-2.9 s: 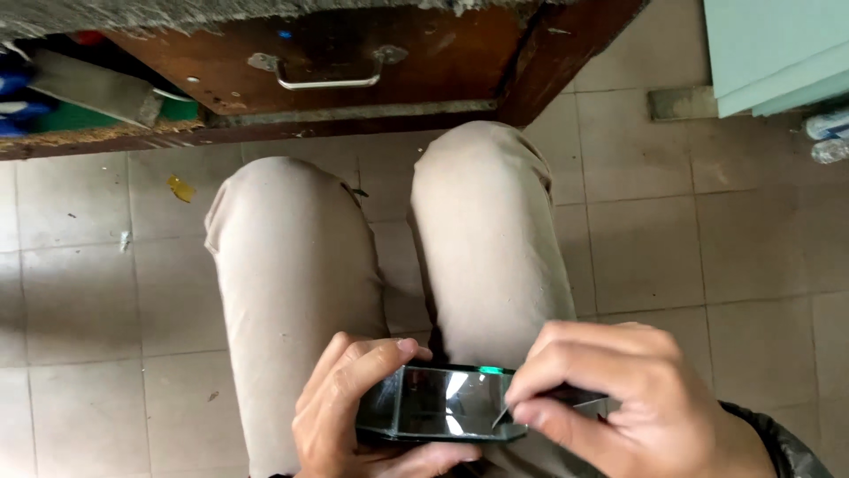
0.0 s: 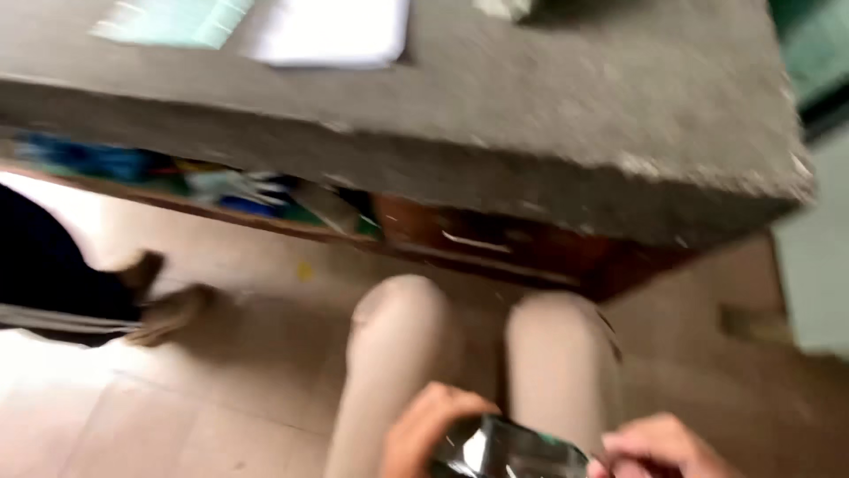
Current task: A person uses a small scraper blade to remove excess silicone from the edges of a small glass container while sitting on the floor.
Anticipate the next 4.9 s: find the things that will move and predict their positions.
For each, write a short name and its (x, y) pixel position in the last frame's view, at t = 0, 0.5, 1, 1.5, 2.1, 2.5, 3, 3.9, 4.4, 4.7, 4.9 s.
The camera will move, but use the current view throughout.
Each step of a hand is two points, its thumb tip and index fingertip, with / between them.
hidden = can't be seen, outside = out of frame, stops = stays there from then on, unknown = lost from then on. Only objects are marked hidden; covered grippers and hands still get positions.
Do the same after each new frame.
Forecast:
small scraper blade: hidden (612, 450) (539, 457) (565, 460) (596, 464) (620, 470) outside outside (642, 471) outside outside
left hand: (504, 474)/(489, 413) (537, 477)/(506, 405) (529, 473)/(504, 417) (516, 465)/(504, 420) outside/(504, 417) outside/(499, 415) outside/(500, 418) outside/(498, 416) (447, 464)/(440, 470) outside/(456, 458) (453, 461)/(458, 460)
right hand: (627, 460)/(630, 454) (578, 449)/(576, 444) (542, 463)/(537, 453) (525, 472)/(524, 475) (566, 469)/(558, 456) outside/(575, 467) outside outside outside/(626, 468) outside/(625, 474) (615, 474)/(617, 470)

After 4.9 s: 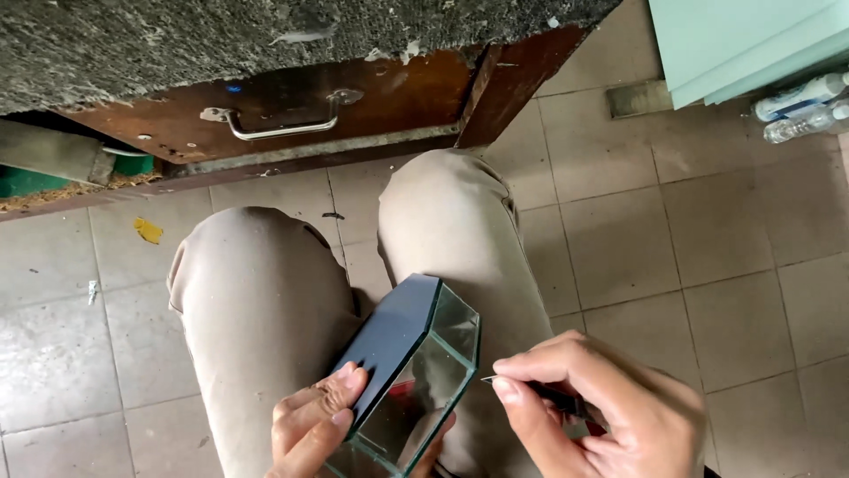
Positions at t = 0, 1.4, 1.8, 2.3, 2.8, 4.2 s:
small scraper blade: (541, 392) (518, 396) (515, 396) (498, 416) (511, 407) (437, 445)
left hand: (347, 417)/(352, 414) (404, 440)/(352, 410) (362, 428)/(354, 415) (358, 424)/(355, 411) (356, 428)/(356, 415) (432, 421)/(342, 425)
right hand: (508, 381)/(508, 380) (491, 389)/(485, 391) (487, 400)/(478, 400) (492, 402)/(480, 408) (492, 402)/(482, 409) (457, 452)/(449, 446)

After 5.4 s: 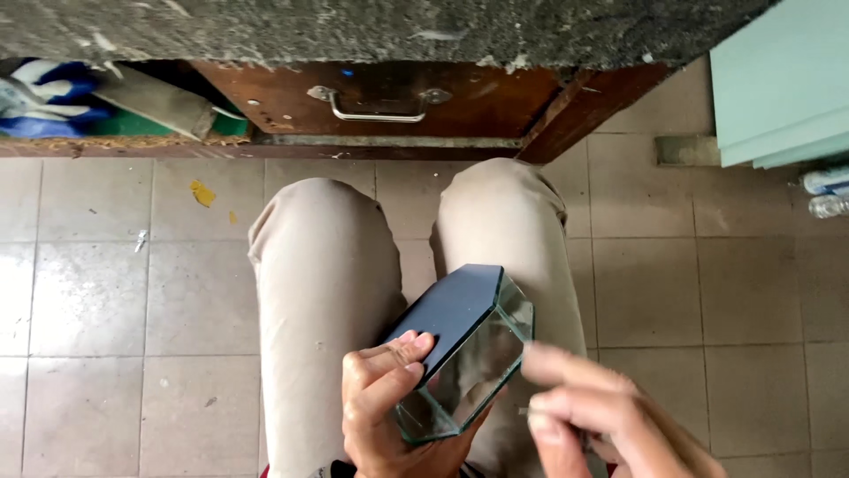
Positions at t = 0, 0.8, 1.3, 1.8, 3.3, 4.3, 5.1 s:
octagonal glass container with dark base: (455, 353) (456, 362) (456, 363) (458, 354) (422, 383) (526, 400) (528, 372)
small scraper blade: (564, 425) (551, 439) hidden hidden hidden hidden hidden
left hand: (491, 385)/(412, 371) (367, 383)/(363, 367) (389, 398)/(398, 300) (446, 376)/(452, 341) (414, 405)/(429, 358) (385, 415)/(417, 372) (498, 428)/(477, 337)
right hand: (531, 421)/(534, 419) (535, 446)/(534, 433) (555, 433)/(570, 469) (568, 393)/(554, 388) (518, 397)/(524, 417) (593, 438)/(611, 304) (544, 412)/(573, 317)

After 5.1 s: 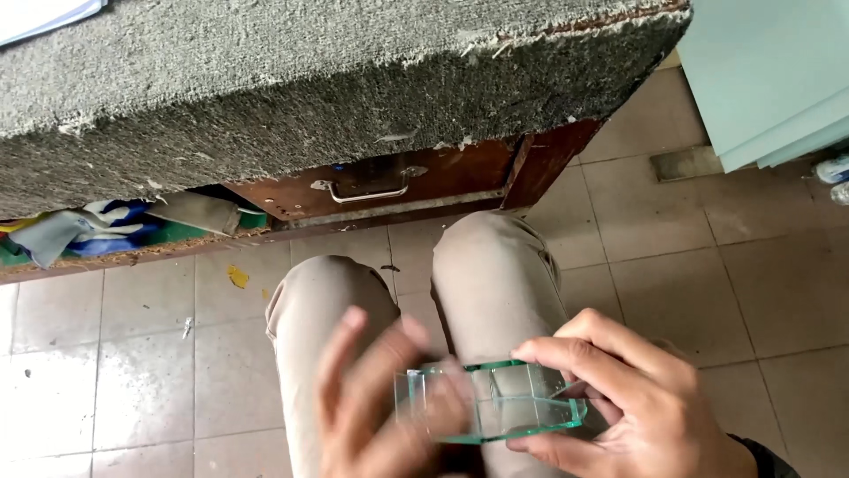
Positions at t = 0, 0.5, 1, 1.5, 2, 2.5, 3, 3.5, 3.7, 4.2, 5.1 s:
octagonal glass container with dark base: (491, 401) (479, 421) (447, 402) (421, 414) (416, 406) (420, 403) (420, 400) (422, 402) (427, 404) (435, 405) (441, 406)
small scraper blade: hidden hidden (583, 342) (458, 380) (439, 386) (489, 373) (474, 395) (481, 401) (479, 402) (478, 402) (468, 402)
left hand: (467, 454)/(448, 376) (432, 416)/(438, 393) (443, 418)/(430, 372) (412, 443)/(427, 379) (392, 421)/(428, 378) (401, 412)/(427, 374) (397, 404)/(431, 373) (400, 410)/(433, 374) (412, 405)/(435, 378) (427, 399)/(439, 377) (436, 404)/(443, 381)
right hand: (510, 436)/(522, 348) (546, 414)/(540, 372) (583, 408)/(553, 328) (451, 369)/(465, 374) (434, 372)/(448, 379) (488, 365)/(484, 376) (492, 393)/(482, 389) (497, 397)/(498, 401) (496, 398)/(495, 403) (497, 400)/(494, 403) (483, 403)/(478, 403)

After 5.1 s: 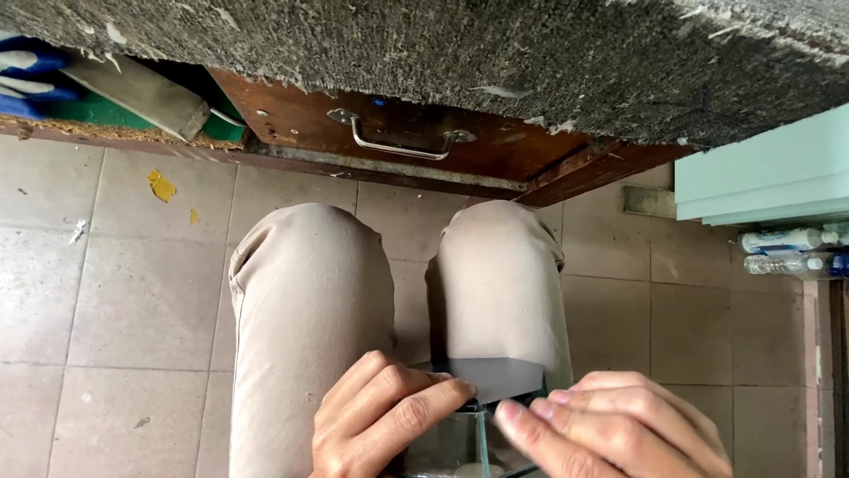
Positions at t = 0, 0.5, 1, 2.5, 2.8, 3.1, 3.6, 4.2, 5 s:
small scraper blade: (495, 416) (496, 419) (529, 398) (519, 420) (510, 423) (546, 379) (502, 428) (513, 429) (519, 421)
left hand: (466, 415)/(475, 389) (466, 412)/(478, 389) (472, 415)/(477, 392) (474, 423)/(480, 396) (473, 422)/(479, 395) (469, 415)/(480, 398) (474, 416)/(482, 398) (474, 420)/(481, 397) (479, 431)/(479, 397)
right hand: (510, 418)/(510, 420) (526, 418)/(520, 423) (548, 420)/(547, 423) (529, 431)/(534, 431) (524, 433)/(523, 433) (564, 399)/(557, 399) (518, 432)/(524, 438) (529, 437)/(534, 441) (531, 428)/(532, 430)

